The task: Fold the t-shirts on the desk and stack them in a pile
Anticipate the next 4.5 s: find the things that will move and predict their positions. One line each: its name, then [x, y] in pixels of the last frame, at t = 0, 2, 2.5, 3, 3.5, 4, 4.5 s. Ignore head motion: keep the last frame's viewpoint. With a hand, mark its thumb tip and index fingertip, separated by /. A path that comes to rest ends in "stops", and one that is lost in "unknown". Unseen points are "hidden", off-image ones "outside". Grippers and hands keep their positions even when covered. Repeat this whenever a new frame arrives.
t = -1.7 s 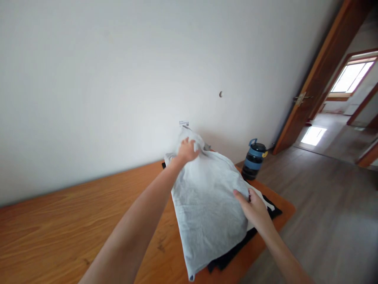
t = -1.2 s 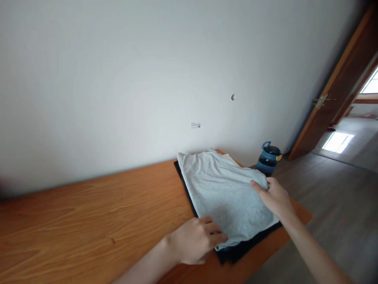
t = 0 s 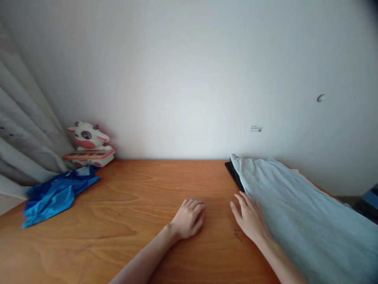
blue Yantai Marathon t-shirt: [58, 193] [87, 196] [157, 191] [170, 188] [175, 192] [169, 212] [180, 210]
left hand: [202, 216]/[208, 210] [164, 214]/[169, 207] [174, 204]/[173, 194] [172, 203]/[175, 204] [183, 227]/[184, 221] [161, 198]/[163, 197] [142, 192]/[145, 190]
right hand: [233, 203]/[234, 195] [194, 203]/[198, 202] [193, 204]/[198, 197] [197, 203]/[197, 191] [194, 206]/[192, 195] [183, 223]/[183, 224] [219, 193]/[219, 186]

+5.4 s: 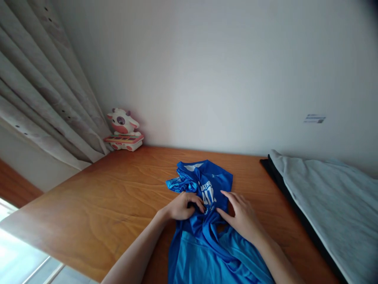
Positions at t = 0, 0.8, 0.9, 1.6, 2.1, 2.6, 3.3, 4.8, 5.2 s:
blue Yantai Marathon t-shirt: [210, 225] [214, 225] [214, 225] [213, 226] [207, 220] [211, 220] [211, 215] [212, 202] [214, 210]
left hand: [191, 209]/[205, 213] [188, 189]/[188, 181] [192, 193]/[187, 178] [189, 193]/[180, 178] [182, 184]/[175, 174] [196, 190]/[193, 181] [200, 210]/[193, 205] [187, 184]/[186, 187] [191, 191]/[190, 187]
right hand: [221, 205]/[220, 192] [241, 194]/[246, 190] [244, 196]/[246, 190] [243, 196]/[245, 193] [276, 189]/[279, 183] [249, 194]/[253, 191] [234, 205]/[237, 201] [237, 206]/[237, 206] [254, 233]/[253, 234]

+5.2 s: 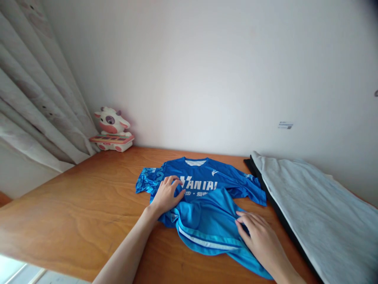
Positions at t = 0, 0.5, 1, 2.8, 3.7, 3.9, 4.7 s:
blue Yantai Marathon t-shirt: [204, 205] [205, 210] [202, 214] [200, 217] [204, 214] [203, 211] [199, 219]
left hand: [183, 189]/[182, 185] [166, 218]/[172, 208] [148, 208]/[153, 212] [172, 194]/[168, 177] [193, 175]/[186, 168] [191, 172]/[185, 165] [179, 181]/[173, 174]
right hand: [238, 222]/[237, 223] [252, 253]/[249, 236] [274, 248]/[259, 251] unknown

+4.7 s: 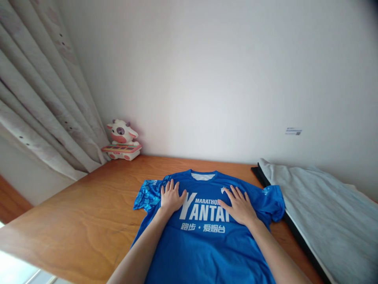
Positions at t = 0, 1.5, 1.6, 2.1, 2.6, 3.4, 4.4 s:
blue Yantai Marathon t-shirt: [206, 231] [210, 228] [210, 229] [210, 230] [208, 231] [209, 234] [213, 231]
left hand: [184, 189]/[178, 182] [180, 206]/[187, 201] [177, 208]/[187, 199] [171, 204]/[173, 200] [183, 212]/[182, 207] [170, 198]/[175, 195] [182, 184]/[179, 177]
right hand: [219, 201]/[225, 188] [185, 188]/[185, 188] [184, 188]/[185, 188] [182, 192]/[183, 192] [194, 186]/[194, 186] [183, 198]/[186, 197] [182, 194]/[182, 207]

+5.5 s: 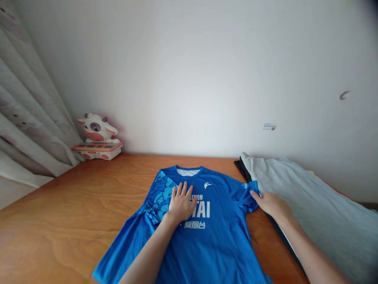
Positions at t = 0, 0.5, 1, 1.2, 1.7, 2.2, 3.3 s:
blue Yantai Marathon t-shirt: [195, 233] [189, 232] [190, 233] [191, 232] [191, 234] [191, 234] [191, 225]
left hand: [197, 197]/[193, 186] [196, 197]/[193, 185] [195, 197]/[201, 194] [194, 195]/[200, 192] [201, 204]/[205, 196] [203, 205]/[203, 193] [187, 190]/[181, 179]
right hand: [251, 191]/[258, 201] [222, 191]/[222, 187] [228, 214]/[221, 210] [225, 215]/[223, 214] [213, 181]/[211, 176] [209, 187]/[210, 180] [197, 192]/[199, 182]

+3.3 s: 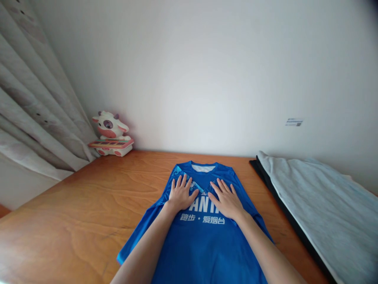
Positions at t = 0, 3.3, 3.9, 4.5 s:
blue Yantai Marathon t-shirt: [203, 227] [211, 237] [208, 245] [210, 234]
left hand: [198, 189]/[191, 177] outside/[132, 259] [149, 228]/[147, 220] [149, 180]/[146, 184]

